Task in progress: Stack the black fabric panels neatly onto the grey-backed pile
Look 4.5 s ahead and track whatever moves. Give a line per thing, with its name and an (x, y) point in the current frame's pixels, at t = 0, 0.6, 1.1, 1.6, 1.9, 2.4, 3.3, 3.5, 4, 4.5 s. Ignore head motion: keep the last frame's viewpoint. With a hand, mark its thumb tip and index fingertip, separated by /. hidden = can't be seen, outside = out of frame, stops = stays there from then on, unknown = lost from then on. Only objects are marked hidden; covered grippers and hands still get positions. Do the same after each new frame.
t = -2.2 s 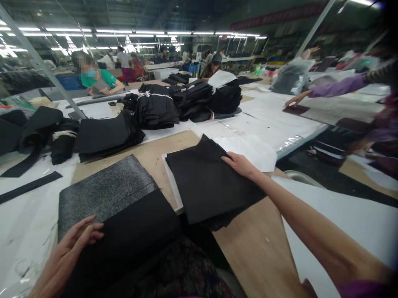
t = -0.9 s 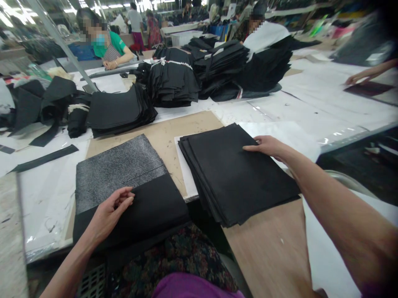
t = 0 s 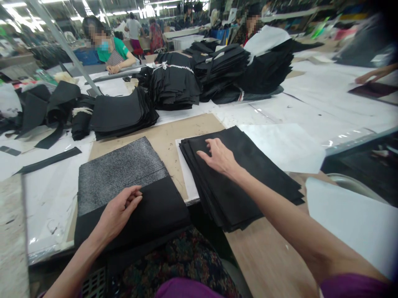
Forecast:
left hand: (140, 198)/(141, 188) (183, 157)/(193, 152) (163, 155)/(169, 149) (168, 163)/(173, 158) (146, 170)/(151, 163) (153, 186)/(154, 182) (156, 187)/(156, 180) (166, 194)/(165, 189) (164, 190)/(164, 193) (164, 191)/(165, 195)
right hand: (199, 151)/(205, 142) (199, 149)/(196, 146) (192, 151)/(191, 151) (190, 149)/(187, 146) (188, 149)/(186, 145) (167, 181)/(160, 177) (172, 184)/(171, 179) (180, 181)/(175, 182) (182, 184)/(175, 186) (178, 186)/(169, 185)

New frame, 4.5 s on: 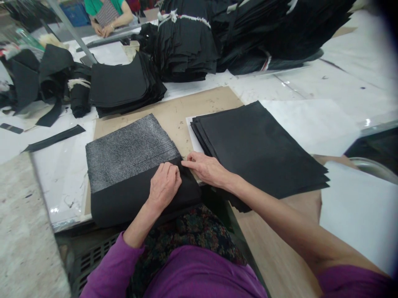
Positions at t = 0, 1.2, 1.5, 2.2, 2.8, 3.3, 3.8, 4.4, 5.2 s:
black fabric panel: (147, 193) (152, 194) (153, 194) (154, 191) (145, 200) (143, 199) (145, 197) (146, 196) (150, 213)
left hand: (177, 172)/(178, 175) (174, 153)/(173, 153) (173, 153)/(170, 156) (174, 153)/(172, 156) (164, 179)/(166, 164) (138, 183)/(139, 168) (106, 197)/(104, 182) (89, 204)/(88, 203) (88, 214)/(87, 209)
right hand: (192, 167)/(182, 166) (179, 161)/(178, 162) (179, 161)/(177, 162) (179, 167)/(176, 167) (170, 171)/(167, 170) (168, 167)/(172, 159) (170, 165)/(170, 162) (170, 165)/(171, 162) (176, 173)/(180, 163)

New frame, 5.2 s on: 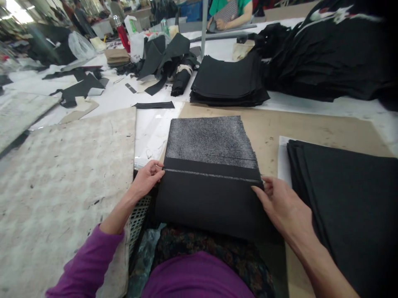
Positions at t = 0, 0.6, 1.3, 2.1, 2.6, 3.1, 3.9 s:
black fabric panel: (210, 204) (208, 201) (216, 197) (217, 197) (216, 197) (214, 203) (214, 201)
left hand: (166, 172)/(164, 168) (165, 154)/(161, 149) (241, 182)/(244, 180) (238, 184)/(247, 184) (239, 185)/(248, 184) (240, 185)/(250, 183) (223, 183)/(234, 180)
right hand: (255, 187)/(261, 179) (251, 186)/(251, 177) (261, 184)/(254, 181) (268, 189)/(256, 185) (276, 192)/(259, 181) (265, 199)/(253, 179) (247, 194)/(235, 176)

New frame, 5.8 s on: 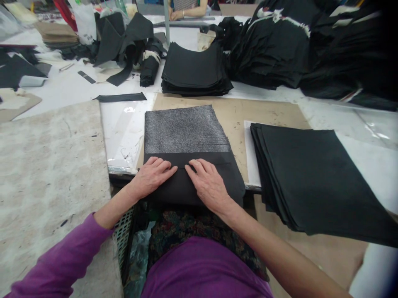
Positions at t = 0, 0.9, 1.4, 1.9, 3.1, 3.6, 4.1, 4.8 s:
black fabric panel: (190, 185) (191, 185) (193, 188) (193, 187) (187, 182) (198, 189) (304, 172) (317, 179)
left hand: (169, 174)/(178, 168) (149, 175)/(159, 169) (138, 173)/(145, 169) (138, 178)/(145, 172) (161, 177)/(158, 171) (151, 167)/(146, 148) (188, 164)/(183, 153) (224, 154)/(224, 152)
right hand: (193, 175)/(185, 166) (172, 176)/(164, 168) (167, 177)/(153, 168) (162, 179)/(151, 170) (211, 172)/(213, 169) (219, 167)/(216, 167) (375, 163)/(371, 168) (311, 164)/(301, 155)

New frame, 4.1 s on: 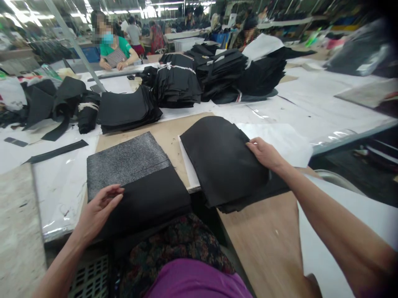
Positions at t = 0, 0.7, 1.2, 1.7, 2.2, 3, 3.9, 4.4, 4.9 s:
black fabric panel: (224, 161) (241, 164) stops
left hand: (121, 196)/(120, 186) (160, 172)/(160, 170) (159, 177)/(161, 176) (158, 176)/(158, 159) (152, 181)/(152, 168) (139, 180)/(139, 168) (152, 174)/(158, 170) (152, 175)/(159, 172) (150, 177)/(156, 172)
right hand: (246, 143)/(250, 145) (211, 158)/(207, 152) (168, 174)/(164, 165) (162, 173)/(157, 163) (163, 176)/(161, 175) (163, 176)/(163, 176) (168, 166)/(165, 169) (177, 167)/(168, 170) (162, 175)/(158, 173)

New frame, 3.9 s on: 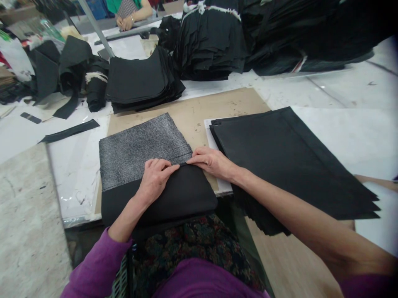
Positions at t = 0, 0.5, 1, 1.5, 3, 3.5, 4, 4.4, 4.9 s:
left hand: (172, 170)/(179, 167) (172, 173)/(180, 168) (169, 174)/(176, 168) (148, 182)/(156, 176) (111, 195)/(119, 188) (109, 199)/(118, 189) (96, 198)/(106, 192) (94, 206)/(104, 195) (111, 203)/(114, 193)
right hand: (193, 163)/(187, 165) (203, 164)/(192, 166) (185, 174)/(179, 170) (184, 177)/(170, 170) (141, 191)/(128, 184) (126, 194)/(120, 188) (123, 197)/(110, 190) (121, 198)/(110, 192) (125, 198)/(118, 190)

